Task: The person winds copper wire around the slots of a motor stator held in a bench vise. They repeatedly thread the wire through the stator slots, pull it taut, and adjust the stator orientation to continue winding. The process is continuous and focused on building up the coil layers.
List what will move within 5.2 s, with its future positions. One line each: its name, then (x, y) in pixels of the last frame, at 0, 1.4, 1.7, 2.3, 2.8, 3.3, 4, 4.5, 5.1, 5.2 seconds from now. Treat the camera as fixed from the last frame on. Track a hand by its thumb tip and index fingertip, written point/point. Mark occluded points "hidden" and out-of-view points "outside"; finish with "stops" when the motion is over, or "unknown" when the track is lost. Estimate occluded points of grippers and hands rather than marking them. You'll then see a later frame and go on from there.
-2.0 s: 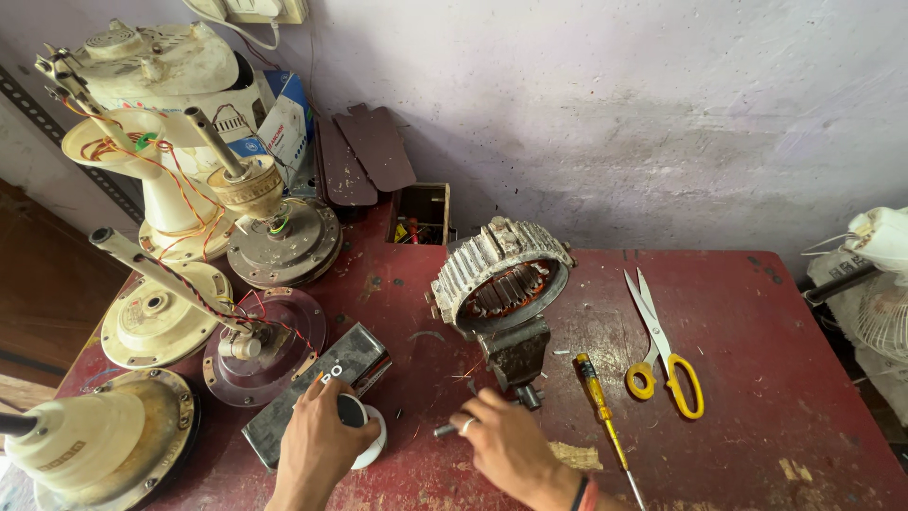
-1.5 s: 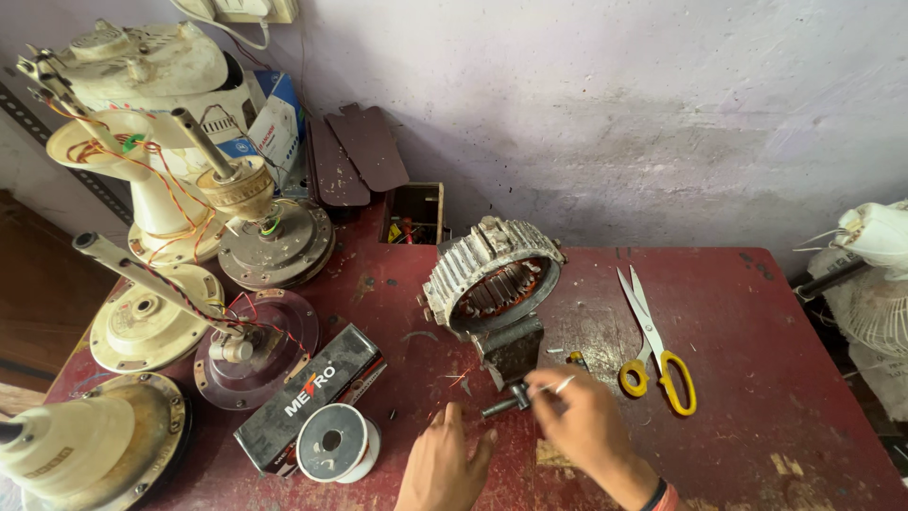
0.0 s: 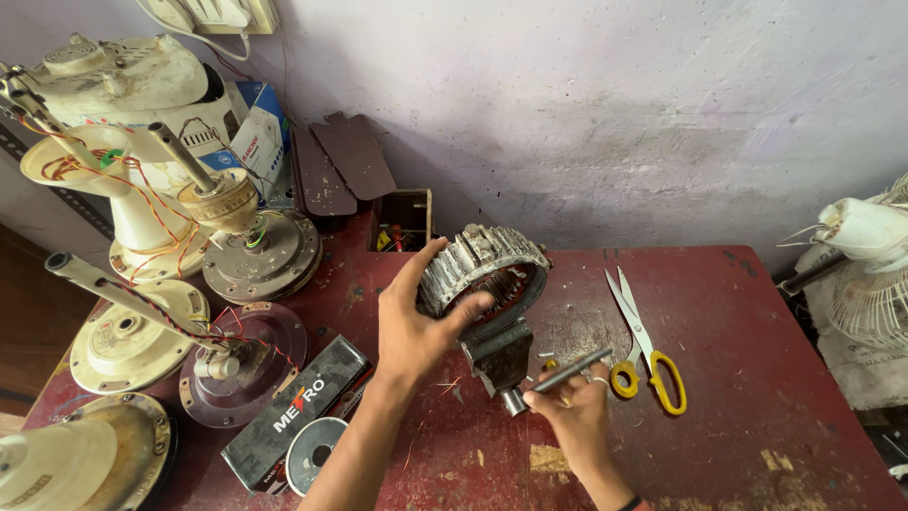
steel vise handle bar: (562, 376) (475, 422) (511, 400) (554, 376) (468, 410) (463, 422) stops
left hand: (488, 298)/(441, 241) (485, 286)/(447, 245) (486, 290)/(446, 248) (484, 291)/(444, 249) (479, 286)/(440, 245) (477, 295)/(439, 248) (458, 313)/(432, 251) (452, 315)/(437, 252) (465, 320)/(446, 260) (462, 320)/(442, 261)
right hand: (533, 394)/(574, 359) (464, 425)/(465, 435) (504, 408)/(502, 411) (583, 355)/(580, 359) (455, 425)/(457, 409) (530, 344)/(528, 335) (518, 304)/(514, 273) (530, 287)/(520, 251) (531, 274)/(521, 231) (532, 275)/(520, 229)

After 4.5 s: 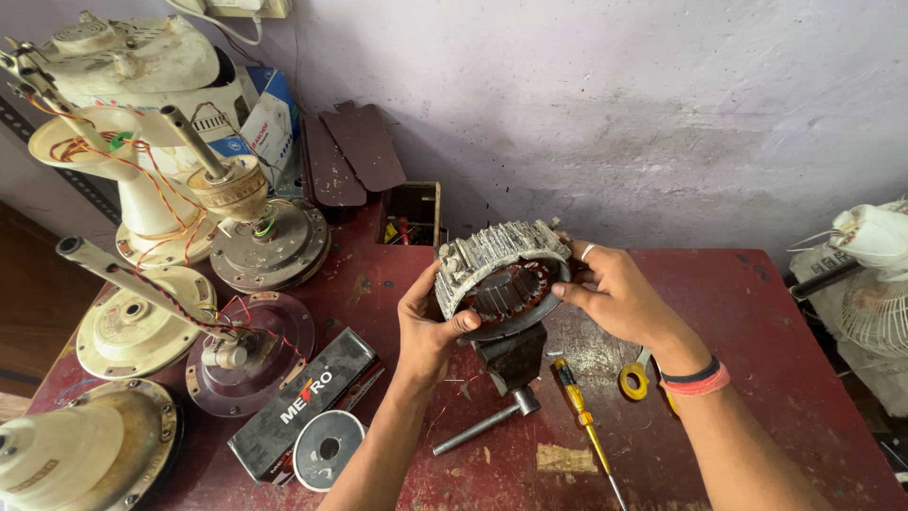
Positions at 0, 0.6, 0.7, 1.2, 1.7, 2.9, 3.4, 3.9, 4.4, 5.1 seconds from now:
steel vise handle bar: (482, 426) (482, 426) (482, 426) (482, 426) (482, 426) (493, 410) (558, 385) (572, 377) (576, 378) (498, 432)
left hand: (475, 318)/(459, 252) (487, 324)/(468, 261) (485, 324)/(464, 261) (488, 283)/(457, 224) (491, 278)/(484, 233) (493, 283)/(486, 235) (502, 284)/(485, 241) (509, 276)/(493, 213) (536, 278)/(500, 238) (534, 276)/(502, 233)
right hand: (552, 291)/(543, 254) (555, 279)/(545, 233) (556, 280)/(544, 231) (556, 280)/(546, 226) (503, 409)/(496, 400) (483, 418)/(491, 403) (577, 360)/(566, 368) (600, 355)/(575, 379) (605, 358)/(615, 358) (541, 398)/(540, 396)

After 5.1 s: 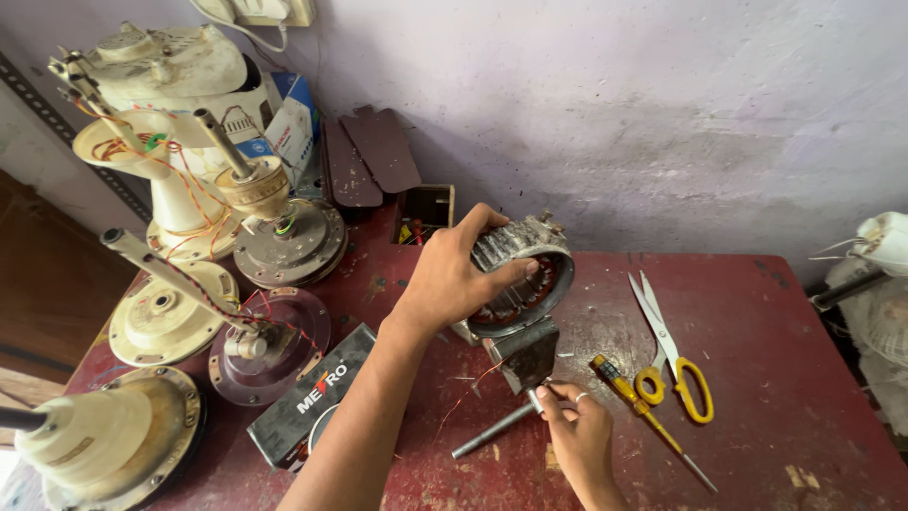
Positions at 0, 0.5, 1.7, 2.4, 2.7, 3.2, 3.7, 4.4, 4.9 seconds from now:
steel vise handle bar: (499, 427) (504, 412) (466, 405) (498, 410) (498, 410) (498, 410) (498, 410) (495, 406) (494, 400)
left hand: (531, 268)/(501, 227) (526, 262)/(496, 223) (522, 270)/(510, 213) (512, 251)/(500, 207) (502, 245)/(491, 209) (516, 283)/(507, 224) (526, 259)/(515, 232) (528, 270)/(518, 223) (525, 262)/(514, 220)
right hand: (541, 394)/(541, 392) (455, 454)/(447, 440) (454, 410)/(452, 398) (538, 306)/(532, 272) (539, 306)/(530, 271) (537, 321)/(537, 260) (538, 326)/(537, 265) (494, 405)/(504, 387) (478, 404)/(484, 400)

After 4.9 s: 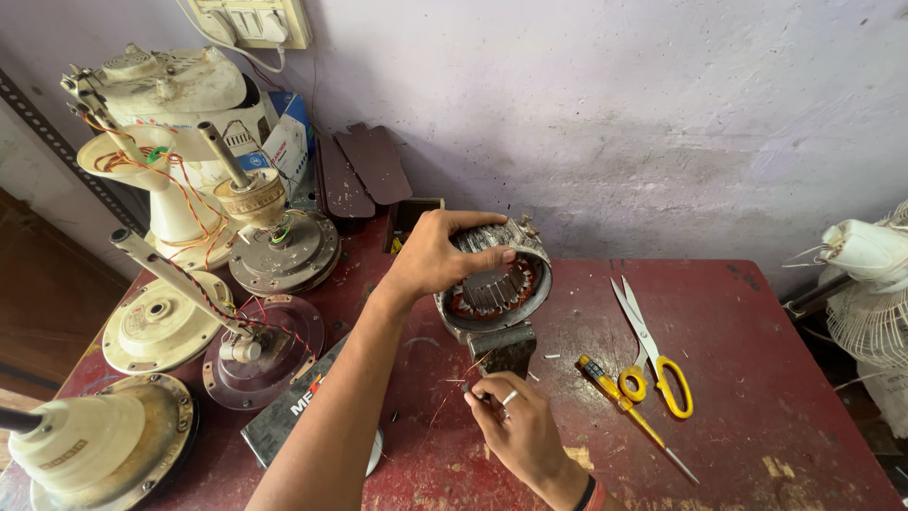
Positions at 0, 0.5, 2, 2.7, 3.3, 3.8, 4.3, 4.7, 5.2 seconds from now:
steel vise handle bar: (488, 399) (456, 394) (552, 398) (472, 417) (492, 410) (514, 396) (549, 392) stops
left hand: (512, 260)/(502, 223) (516, 265)/(504, 225) (515, 265)/(503, 225) (514, 267)/(502, 228) (516, 267)/(504, 226) (512, 270)/(504, 228) (517, 269)/(506, 227) (517, 270)/(504, 227) (485, 268)/(433, 202)
right hand: (472, 401)/(478, 397) (450, 404)/(457, 402) (595, 384)/(600, 386) (528, 402)/(532, 400) (431, 428)/(433, 429) (516, 370)/(520, 365) (592, 361)/(590, 362) (583, 378)/(582, 384) (527, 406)/(594, 374)

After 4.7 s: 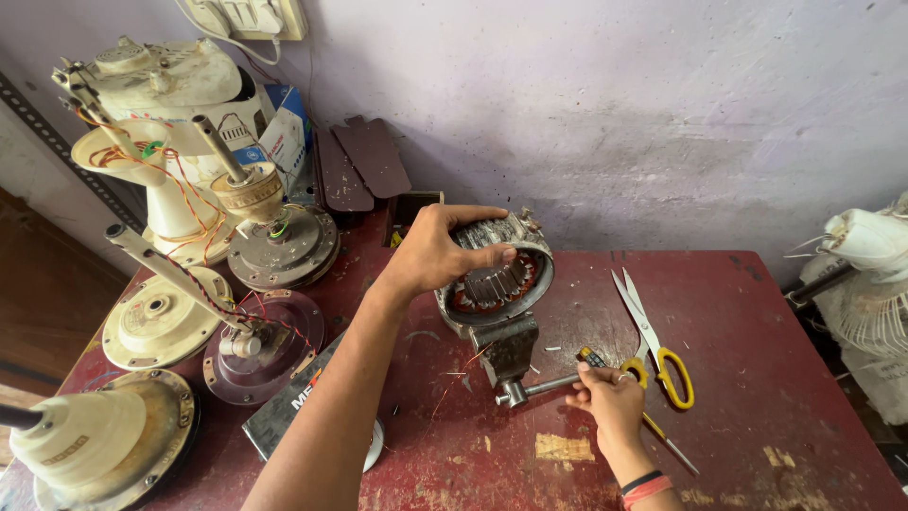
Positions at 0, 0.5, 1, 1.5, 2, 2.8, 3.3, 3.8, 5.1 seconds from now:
steel vise handle bar: (546, 386) (543, 387) (479, 408) (481, 406) (483, 403) (490, 396) (480, 396) (464, 388) (464, 388)
dark metal bench vise: (505, 348) (505, 348) (501, 346) (502, 344) (503, 345) (503, 344) (506, 340) (486, 343) (499, 345)
left hand: (514, 258)/(502, 216) (482, 257)/(430, 191) (492, 346)/(468, 273) (497, 365)/(463, 265) (494, 363)/(467, 267) (496, 362)/(467, 269) (497, 360)/(471, 270) (485, 355)/(464, 282) (418, 429)/(431, 386)
right hand: (583, 369)/(582, 375) (526, 396)/(594, 364) (501, 408)/(542, 379) (424, 457)/(420, 417) (420, 431)/(414, 428) (416, 418)/(436, 423) (423, 407)/(429, 414) (500, 332)/(510, 317) (526, 292)/(519, 241)

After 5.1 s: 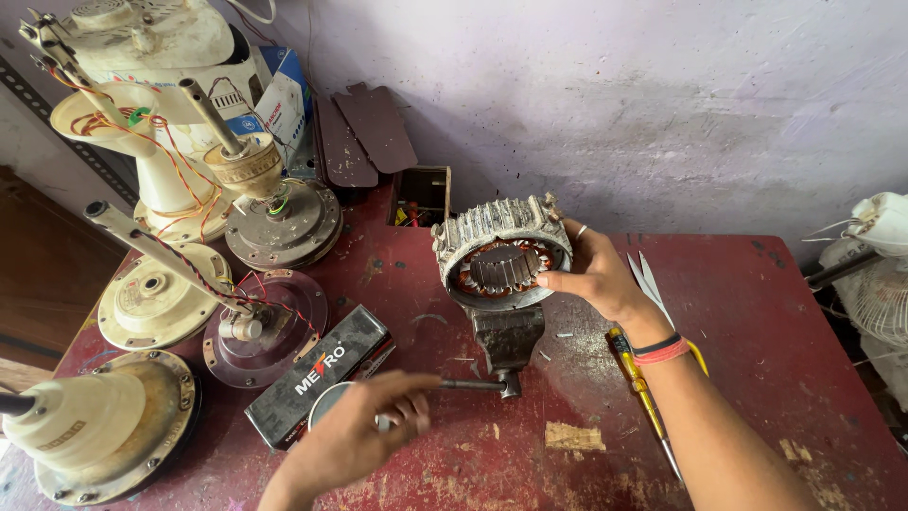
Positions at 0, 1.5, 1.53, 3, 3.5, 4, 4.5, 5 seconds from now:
white wire spool with dark face: (335, 406) (387, 425) (390, 425) (418, 448) stops
left hand: (424, 426)/(438, 379) (412, 430)/(392, 371) (414, 433)/(399, 377) (498, 298)/(484, 259) stops
right hand: (541, 282)/(534, 226) (523, 384)/(514, 365) (520, 384)/(513, 365) (507, 295)/(523, 256) (508, 296)/(521, 254) (511, 298)/(520, 254) (523, 287)/(535, 237) (522, 287)/(537, 241)

